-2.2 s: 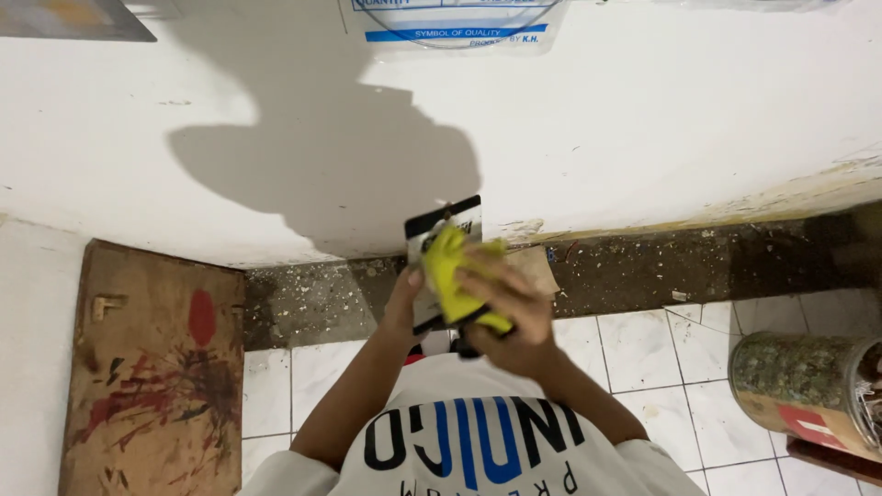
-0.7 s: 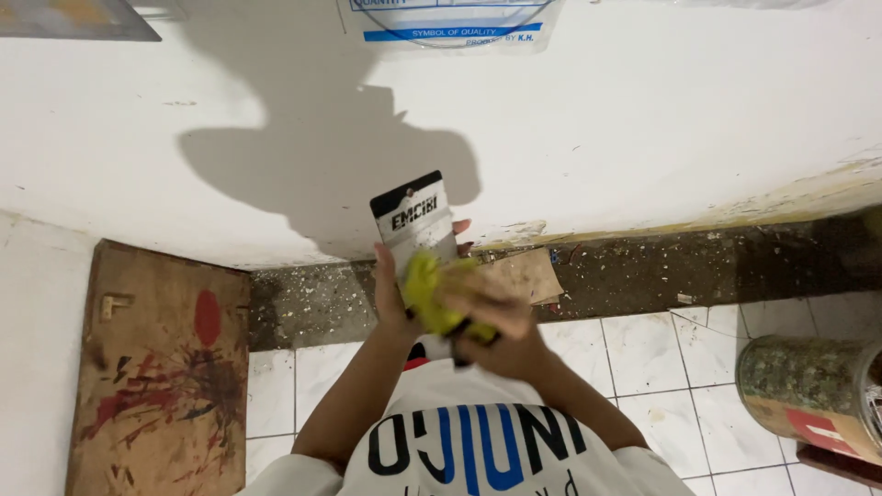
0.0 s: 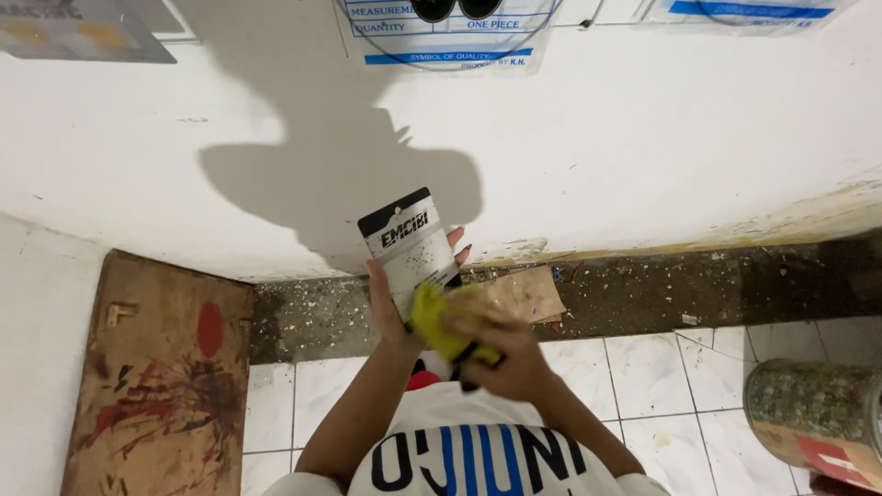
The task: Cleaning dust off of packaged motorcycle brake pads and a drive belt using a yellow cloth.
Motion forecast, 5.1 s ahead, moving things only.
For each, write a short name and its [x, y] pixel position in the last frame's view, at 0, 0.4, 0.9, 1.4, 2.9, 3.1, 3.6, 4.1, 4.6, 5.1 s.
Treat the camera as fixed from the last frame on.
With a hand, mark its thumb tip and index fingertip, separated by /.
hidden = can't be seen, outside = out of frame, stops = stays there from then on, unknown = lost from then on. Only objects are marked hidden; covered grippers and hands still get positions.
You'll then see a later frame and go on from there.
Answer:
yellow cleaning cloth: [446, 322] [475, 304] [458, 323] [484, 326] [513, 319] [513, 317] [512, 314] [509, 292] [458, 113] [443, 110]
EMCIBI brake pad package: [411, 258] [418, 262] [412, 259] [378, 243] outside outside outside [344, 10] [291, 281] [272, 337]
VSuper drive belt in yellow sleeve: [455, 10] [455, 10] [455, 10] [455, 10] [455, 10] [455, 10] [455, 10] [455, 10] [455, 10] outside
left hand: [379, 267]/[408, 216] [384, 266]/[416, 219] [381, 260]/[415, 215] [362, 230]/[389, 211] [391, 25]/outside outside outside [301, 41]/outside [266, 301]/[260, 271] [244, 344]/[234, 321]
right hand: [461, 354]/[445, 317] [478, 343]/[468, 300] [479, 356]/[460, 307] [504, 357]/[477, 307] [524, 344]/[507, 300] [522, 341]/[506, 299] [523, 339]/[508, 296] [537, 298]/[523, 291] [469, 58]/[452, 19] [463, 49]/[451, 60]

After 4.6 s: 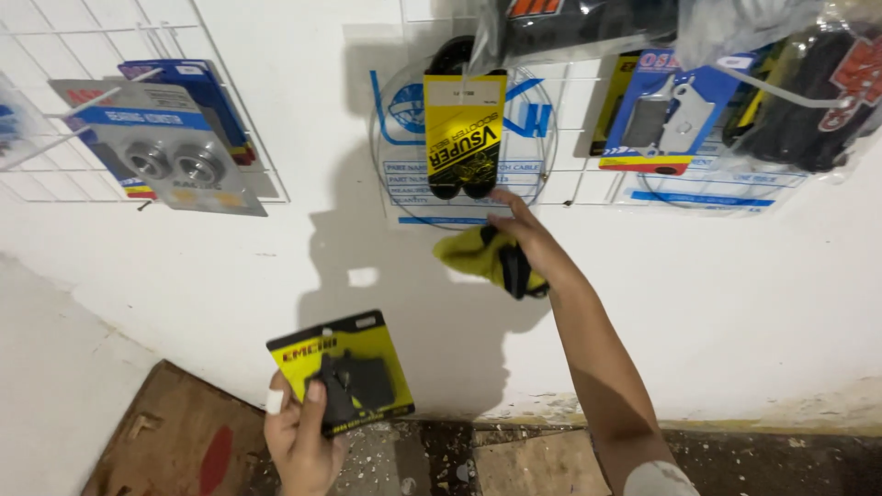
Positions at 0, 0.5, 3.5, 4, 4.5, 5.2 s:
yellow cleaning cloth: [488, 258] [475, 255] hidden hidden hidden [507, 425]
EMCIBI brake pad package: [342, 375] [306, 440] [465, 158] stops
VSuper drive belt in yellow sleeve: [463, 121] [468, 146] hidden hidden [469, 446] [472, 413]
left hand: [319, 390]/[320, 365] [282, 445]/[279, 420] [432, 171]/[437, 172] unknown
right hand: [497, 221]/[487, 196] [492, 216]/[483, 223] unknown

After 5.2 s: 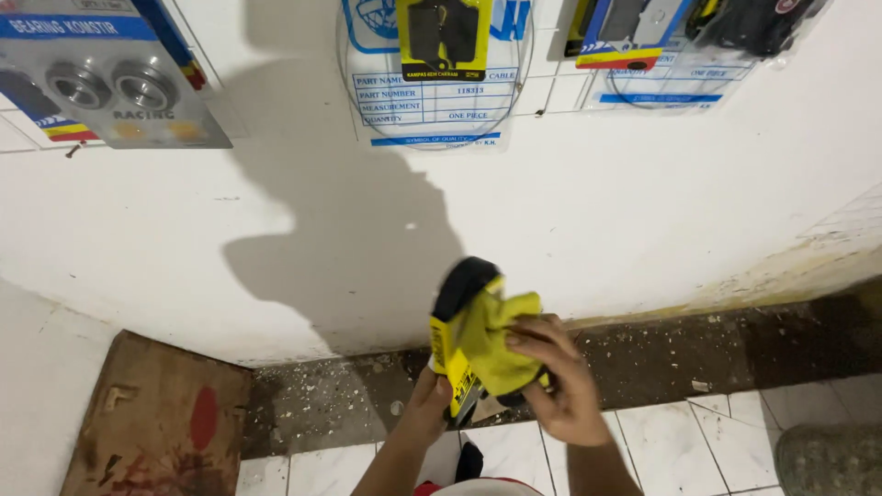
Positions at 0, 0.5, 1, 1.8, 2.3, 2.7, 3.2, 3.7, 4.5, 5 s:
yellow cleaning cloth: [496, 342] [488, 336] [495, 335] [524, 319] [524, 321] [533, 304] [519, 317] [499, 339] [470, 366] [496, 370]
VSuper drive belt in yellow sleeve: [456, 339] [442, 341] [442, 334] [476, 312] [476, 299] [472, 320] [461, 329] [447, 347] [427, 368] [448, 372]
left hand: [441, 375]/[455, 352] [431, 385]/[442, 360] [426, 378]/[461, 353] [466, 358]/[474, 331] [470, 344]/[489, 339] [467, 357]/[473, 337] [456, 366]/[465, 354] [436, 384]/[451, 385] [415, 404]/[446, 398] [440, 406]/[474, 405]
right hand: [535, 387]/[524, 347] [469, 383]/[481, 354] [490, 364]/[515, 311] [522, 333]/[531, 297] [524, 340]/[534, 298] [533, 325]/[546, 278] [521, 336]/[528, 291] [496, 356]/[512, 311] [465, 386]/[478, 344] [497, 389]/[507, 348]

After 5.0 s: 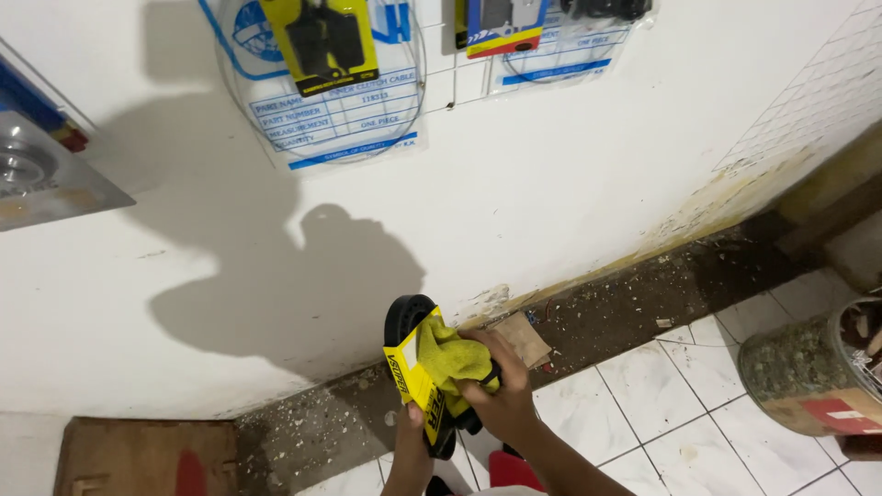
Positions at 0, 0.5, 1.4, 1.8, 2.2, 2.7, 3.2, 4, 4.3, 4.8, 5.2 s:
yellow cleaning cloth: [453, 358] [492, 315] [504, 290] [511, 277] [516, 295] [538, 271] [526, 300] [517, 285] [517, 275] [511, 298] [510, 327]
VSuper drive belt in yellow sleeve: [415, 372] [439, 336] [457, 345] [470, 343] [474, 354] [474, 345] [465, 338] [476, 334] [471, 335] [453, 320] [463, 306]
left hand: [413, 407]/[448, 396] [438, 371]/[453, 354] [453, 380]/[458, 363] [464, 376]/[468, 353] [469, 382]/[473, 359] [458, 382]/[472, 360] [457, 377]/[464, 353] [477, 366]/[477, 331] [469, 370]/[466, 336] [452, 362]/[454, 336] [469, 349]/[467, 317]
right hand: [459, 376]/[459, 335] [498, 335]/[500, 288] [499, 309]/[500, 274] [506, 295]/[512, 263] [513, 311]/[519, 282] [543, 274]/[542, 251] [527, 308]/[529, 276] [515, 297]/[518, 260] [515, 280]/[520, 244] [509, 293]/[506, 267] [501, 337]/[501, 304]

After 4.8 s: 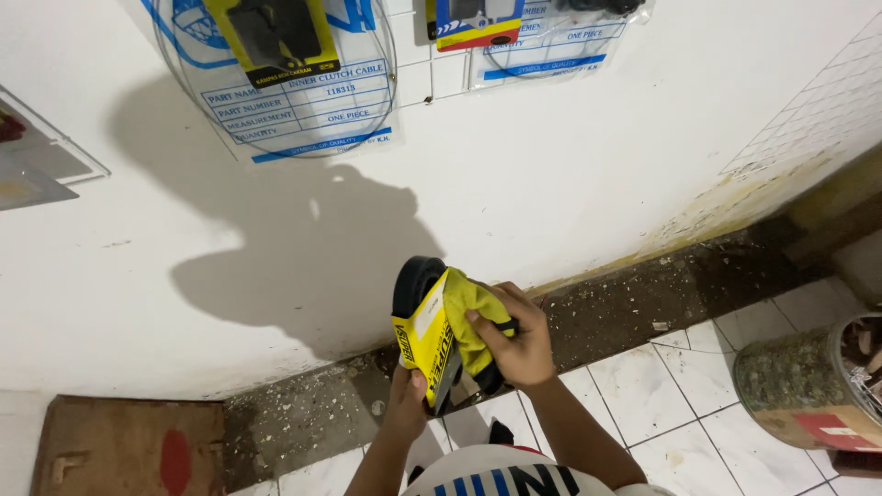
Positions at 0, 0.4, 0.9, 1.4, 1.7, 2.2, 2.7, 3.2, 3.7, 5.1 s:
yellow cleaning cloth: [474, 320] [467, 353] [484, 304] [496, 289] [489, 313] [443, 365] [445, 354] [457, 344] [466, 351] [453, 368]
VSuper drive belt in yellow sleeve: [426, 332] [432, 320] [432, 339] [446, 340] [439, 336] [427, 303] [425, 302] [425, 314] [411, 315] [376, 299]
left hand: [422, 377]/[428, 349] [435, 367]/[438, 332] [420, 378]/[426, 350] [437, 382]/[441, 344] [428, 384]/[430, 347] [428, 363]/[441, 328] [408, 363]/[442, 356] [413, 376]/[447, 360] [388, 360]/[420, 332] [346, 343]/[390, 286]
right hand: [472, 315]/[470, 286] [458, 364]/[459, 329] [479, 310]/[483, 277] [492, 296]/[500, 262] [478, 317]/[487, 283] [450, 373]/[450, 342] [448, 365]/[444, 334] [455, 353]/[456, 319] [450, 376]/[463, 337] [454, 388]/[450, 357]

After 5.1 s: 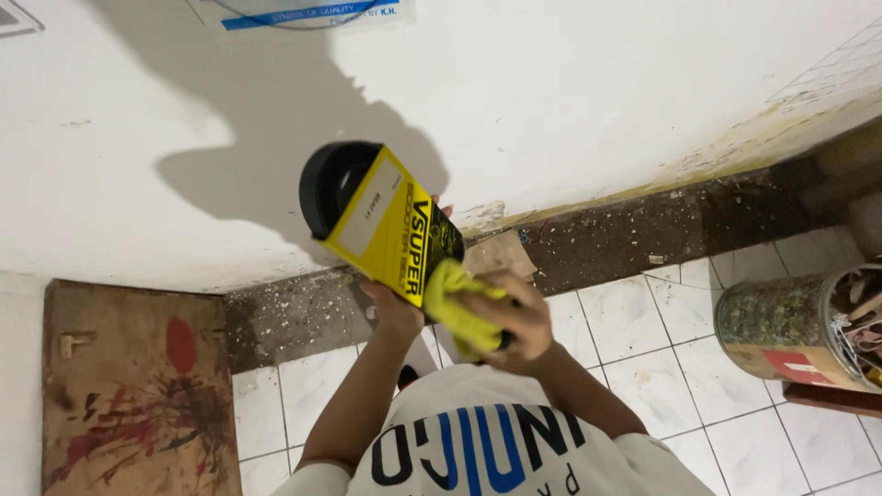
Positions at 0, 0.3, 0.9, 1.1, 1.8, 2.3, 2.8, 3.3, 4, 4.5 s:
yellow cleaning cloth: [462, 306] [479, 279] [476, 285] [492, 270] [481, 281] [502, 249] [515, 227] [492, 248] [468, 286] [493, 269]
VSuper drive belt in yellow sleeve: [383, 225] [384, 232] [386, 228] [403, 236] [414, 228] [436, 248] [447, 255] [441, 264] [466, 225] [472, 226]
left hand: [348, 268]/[398, 211] [355, 291]/[395, 255] [350, 273]/[396, 229] [393, 278]/[422, 256] [382, 281]/[426, 257] [413, 290]/[446, 249] [426, 286]/[454, 257] [420, 307]/[448, 273] [442, 302]/[465, 275] [454, 296]/[471, 281]
right hand: [461, 327]/[460, 295] [479, 292]/[476, 262] [474, 303]/[475, 268] [475, 294]/[482, 253] [475, 293]/[479, 267] [497, 254]/[503, 228] [501, 244]/[512, 215] [486, 262]/[494, 231] [474, 300]/[478, 265] [485, 273]/[498, 244]

